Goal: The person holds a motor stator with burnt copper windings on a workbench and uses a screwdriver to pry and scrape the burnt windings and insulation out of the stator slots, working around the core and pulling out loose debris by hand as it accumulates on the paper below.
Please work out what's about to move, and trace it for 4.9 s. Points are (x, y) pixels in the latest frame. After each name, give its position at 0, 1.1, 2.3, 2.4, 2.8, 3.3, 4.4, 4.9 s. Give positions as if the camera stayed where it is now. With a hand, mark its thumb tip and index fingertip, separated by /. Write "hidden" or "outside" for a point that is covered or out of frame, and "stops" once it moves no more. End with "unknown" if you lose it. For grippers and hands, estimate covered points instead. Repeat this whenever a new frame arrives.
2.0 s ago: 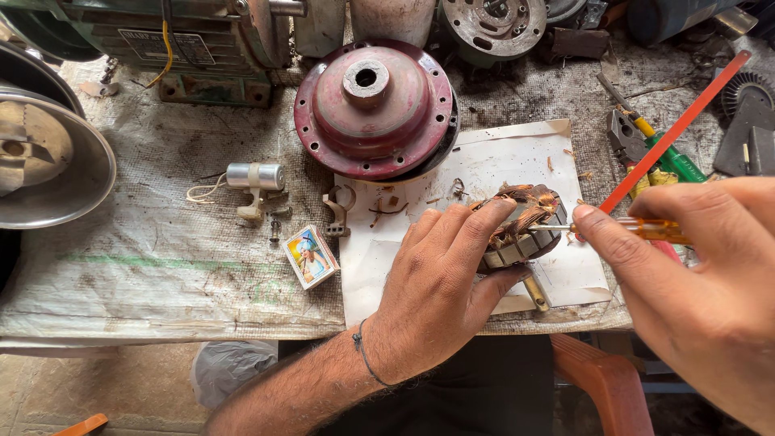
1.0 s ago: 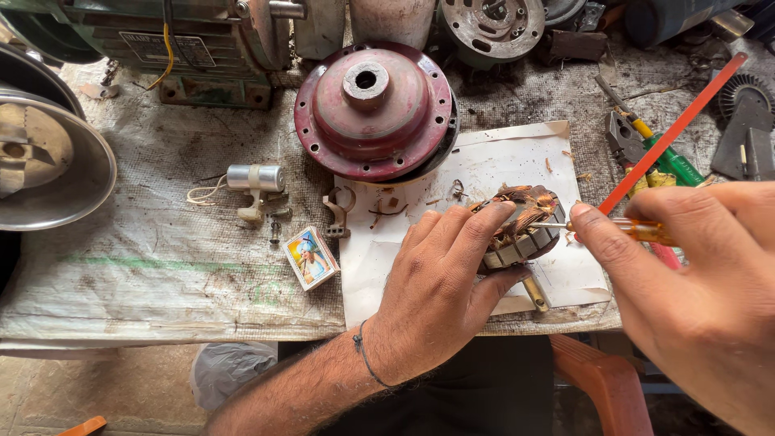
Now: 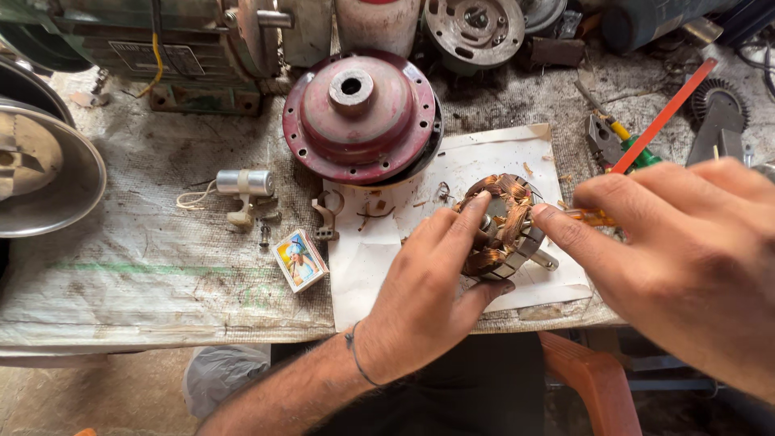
motor stator with copper windings and shaft: (499, 226) (495, 241) (494, 245) (494, 246) (493, 248) (493, 249) (494, 254) (495, 255)
orange-handled tester screwdriver: (591, 217) (587, 232) (544, 287) (545, 292) (545, 295) (546, 294) (545, 301) (546, 309)
left hand: (504, 290)/(483, 192) (471, 249)/(468, 236) (480, 268)/(488, 238) (477, 265)/(483, 243) (481, 259)/(490, 237) (486, 262)/(490, 241) (485, 277)/(486, 267) (487, 285)/(485, 270)
right hand: (600, 253)/(549, 214) (554, 237)/(560, 206) (485, 309)/(526, 215) (486, 311)/(527, 218) (485, 312)/(526, 219) (485, 313)/(524, 220) (474, 320)/(523, 230) (473, 315)/(521, 236)

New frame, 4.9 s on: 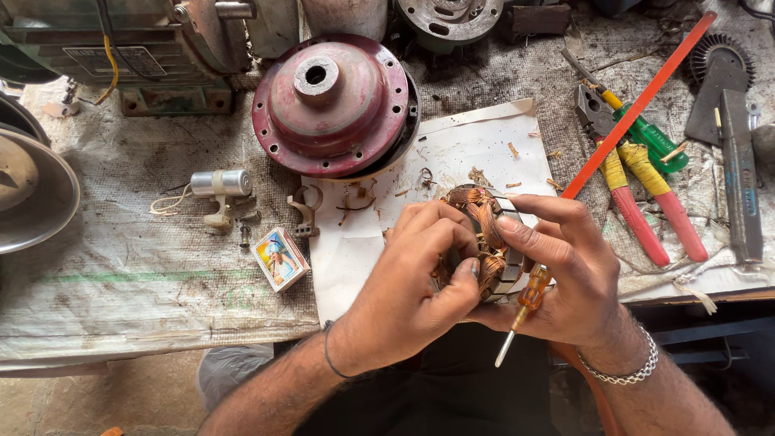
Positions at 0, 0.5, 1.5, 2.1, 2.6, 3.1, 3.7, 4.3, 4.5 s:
motor stator with copper windings and shaft: (477, 241) (477, 243) (480, 239) (480, 236) (482, 235) (489, 240) (484, 235) (494, 236) (492, 227)
orange-handled tester screwdriver: (532, 294) (536, 293) (539, 290) (538, 283) (539, 292) (549, 291) (545, 292) (555, 291) (554, 285)
left hand: (471, 273)/(468, 257) (463, 276)/(468, 260) (456, 255)/(456, 239) (463, 256)/(488, 223) (475, 274)/(482, 243) (468, 250)/(486, 234) (450, 254)/(453, 180) (397, 214)/(396, 173) (402, 225)/(402, 181)
right hand: (459, 304)/(502, 220) (461, 308)/(507, 217) (467, 304)/(508, 213) (471, 301)/(507, 202) (467, 304)/(510, 212) (477, 298)/(515, 204) (474, 289)/(515, 195) (480, 287)/(524, 197) (483, 279)/(525, 185)

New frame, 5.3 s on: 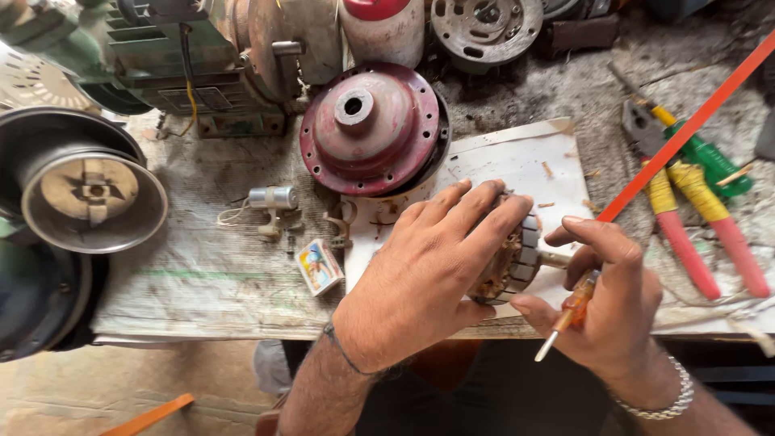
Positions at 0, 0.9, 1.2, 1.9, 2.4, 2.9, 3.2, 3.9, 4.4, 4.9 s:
motor stator with copper windings and shaft: (505, 251) (496, 250) (450, 235) (451, 227) (434, 219) (395, 210) (352, 209) (358, 206) (449, 234) (504, 265)
orange-handled tester screwdriver: (575, 305) (546, 310) (559, 299) (552, 298) (569, 299) (521, 420) (523, 384) (563, 326) (587, 338) (591, 297)
left hand: (486, 316)/(523, 199) (473, 306)/(496, 186) (460, 292)/(443, 173) (467, 285)/(447, 176) (442, 249)/(420, 168) (392, 242)/(356, 159) (322, 252)/(282, 163) (315, 242)/(294, 164) (406, 261)/(401, 172) (480, 346)/(456, 230)
right hand: (512, 301)/(579, 225) (532, 267)/(525, 234) (513, 260)/(535, 231) (509, 253)/(528, 222) (523, 259)/(574, 253) (483, 360)/(437, 327) (469, 349)/(435, 269) (509, 311)/(495, 231) (550, 278)/(578, 235) (560, 258)/(567, 225)

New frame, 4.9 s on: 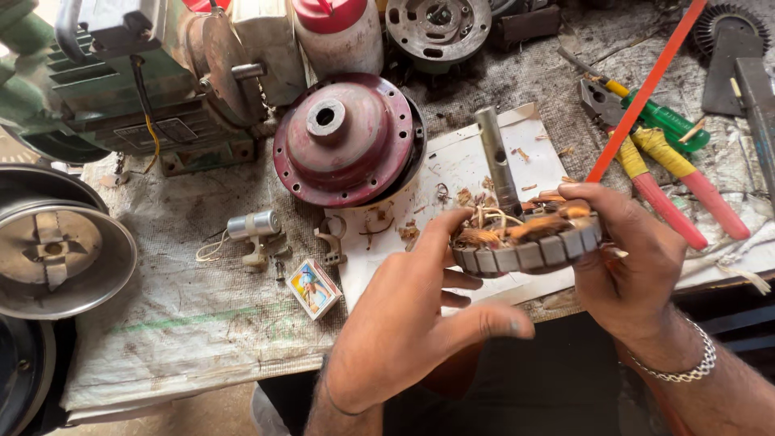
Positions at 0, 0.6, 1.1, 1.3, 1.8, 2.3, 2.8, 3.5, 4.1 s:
motor stator with copper windings and shaft: (524, 236) (506, 243) (487, 243) (484, 247) (493, 235) (493, 235) (495, 246) (489, 264) (486, 250)
orange-handled tester screwdriver: (615, 252) (599, 270) (565, 273) (564, 278) (562, 265) (555, 256) (569, 281) (568, 293) (551, 303)
left hand: (524, 319)/(470, 209) (484, 292)/(458, 210) (456, 286)/(429, 215) (460, 295)/(448, 218) (496, 275)/(489, 238) (490, 276)/(481, 235) (471, 290)/(466, 237) (484, 310)/(487, 243) (464, 288)/(485, 256)
right hand: (575, 220)/(576, 185) (569, 244)/(564, 199) (534, 245)/(537, 204) (519, 258)/(528, 213) (522, 248)/(535, 200) (536, 245)/(526, 198) (517, 260)/(531, 212) (507, 308)/(533, 241) (501, 308)/(522, 252)

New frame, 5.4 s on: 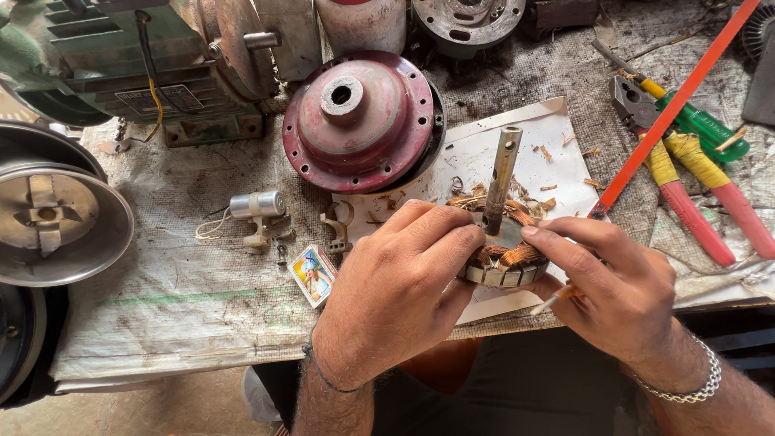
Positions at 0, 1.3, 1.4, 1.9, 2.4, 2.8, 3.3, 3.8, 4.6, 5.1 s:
motor stator with copper windings and shaft: (499, 246) (507, 255) (505, 253) (513, 265) (495, 253) (519, 274) (522, 253) (522, 235) (519, 262) (518, 259)
orange-handled tester screwdriver: (564, 293) (583, 286) (576, 279) (584, 315) (570, 294) (585, 324) (593, 293) (587, 281) (586, 317) (589, 307)
left hand: (464, 286)/(475, 241) (465, 298)/(488, 238) (459, 291)/(489, 226) (475, 301)/(497, 243) (440, 275)/(478, 216) (479, 302)/(515, 250) (488, 286)/(509, 222) (501, 269)/(513, 205) (465, 282)/(512, 229) (468, 278)/(515, 218)
right hand: (530, 274)/(534, 230) (518, 274)/(551, 221) (517, 272)/(544, 222) (517, 299)/(550, 245) (509, 281)/(539, 227) (518, 304)/(557, 260) (527, 289)/(563, 224) (531, 259)/(558, 207) (519, 298)/(553, 249) (513, 300)/(556, 240)

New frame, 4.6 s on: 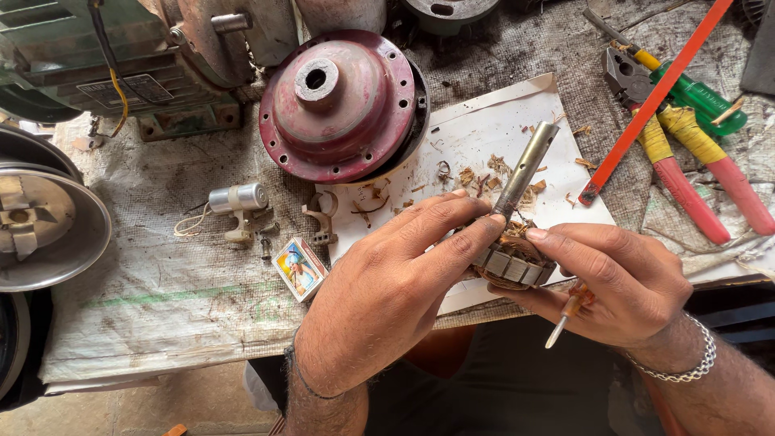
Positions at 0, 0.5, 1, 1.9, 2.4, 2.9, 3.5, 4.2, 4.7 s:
motor stator with copper windings and shaft: (505, 249) (504, 246) (495, 207) (515, 214) (513, 215) (513, 202) (524, 201) (512, 205) (513, 208)
orange-handled tester screwdriver: (574, 303) (576, 293) (580, 292) (718, 227) (703, 202) (653, 219) (674, 257) (719, 235) (673, 212)
left hand: (450, 271)/(495, 217) (452, 268)/(497, 205) (472, 226)/(466, 193) (514, 248)/(520, 177) (529, 267)/(507, 187) (529, 261)/(507, 187) (530, 266)/(523, 180) (524, 266)/(518, 186) (526, 267)/(513, 186)
right hand: (508, 285)/(540, 235) (501, 287)/(543, 226) (509, 275)/(547, 211) (653, 228)/(712, 207) (733, 233)/(733, 202) (658, 221)/(652, 195) (642, 261)/(652, 231) (764, 260)/(733, 238) (691, 204)/(668, 185)

